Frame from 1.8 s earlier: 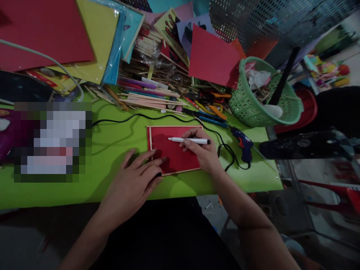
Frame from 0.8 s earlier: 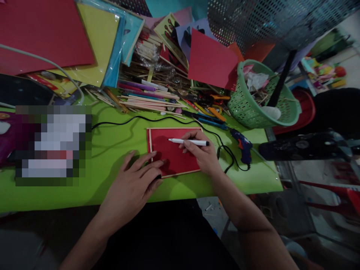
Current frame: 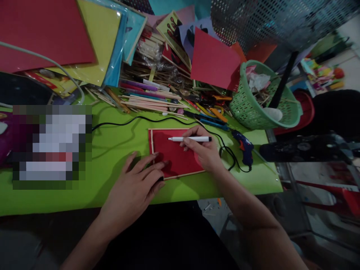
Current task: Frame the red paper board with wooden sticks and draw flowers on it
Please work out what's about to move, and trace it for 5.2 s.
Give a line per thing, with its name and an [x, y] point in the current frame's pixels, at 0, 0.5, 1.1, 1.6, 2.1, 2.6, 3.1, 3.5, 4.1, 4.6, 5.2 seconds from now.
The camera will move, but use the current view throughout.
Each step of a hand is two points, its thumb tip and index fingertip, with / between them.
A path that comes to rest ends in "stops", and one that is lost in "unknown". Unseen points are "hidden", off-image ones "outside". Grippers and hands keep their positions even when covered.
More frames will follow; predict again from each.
left hand: [163, 180]/[166, 176] [162, 181]/[166, 176] [162, 180]/[166, 177] [162, 180]/[165, 178] [163, 180]/[164, 180] [163, 180]/[167, 177] [165, 179]/[167, 178] [170, 176]/[171, 174] stops

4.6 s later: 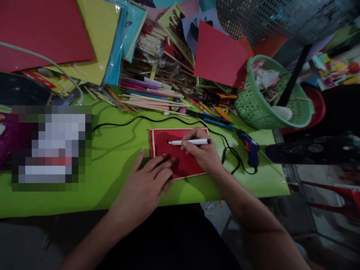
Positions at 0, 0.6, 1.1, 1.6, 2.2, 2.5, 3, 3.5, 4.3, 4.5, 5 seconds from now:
white marker pen with black end: [189, 142] [191, 142] [192, 140] [192, 139] [196, 135] stops
right hand: [181, 141]/[185, 142] [184, 141]/[188, 143] [185, 140]/[189, 141] [185, 137]/[189, 139] [189, 134]/[193, 135] [187, 136]/[191, 137] [185, 137]/[188, 139] [188, 135]/[192, 136] stops

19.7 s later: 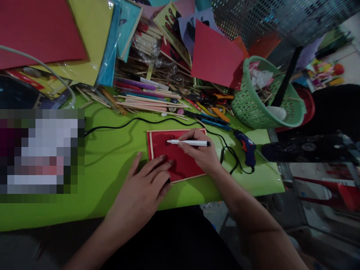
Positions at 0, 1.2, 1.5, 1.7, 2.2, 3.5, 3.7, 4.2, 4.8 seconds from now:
white marker pen with black end: [188, 143] [188, 143] [188, 143] [189, 143] [197, 138] [193, 139] [194, 138] stops
right hand: [177, 143]/[180, 142] [178, 144]/[180, 142] [179, 144]/[181, 143] [179, 144]/[181, 143] [187, 138]/[189, 138] [183, 138]/[186, 138] [184, 137]/[187, 137] stops

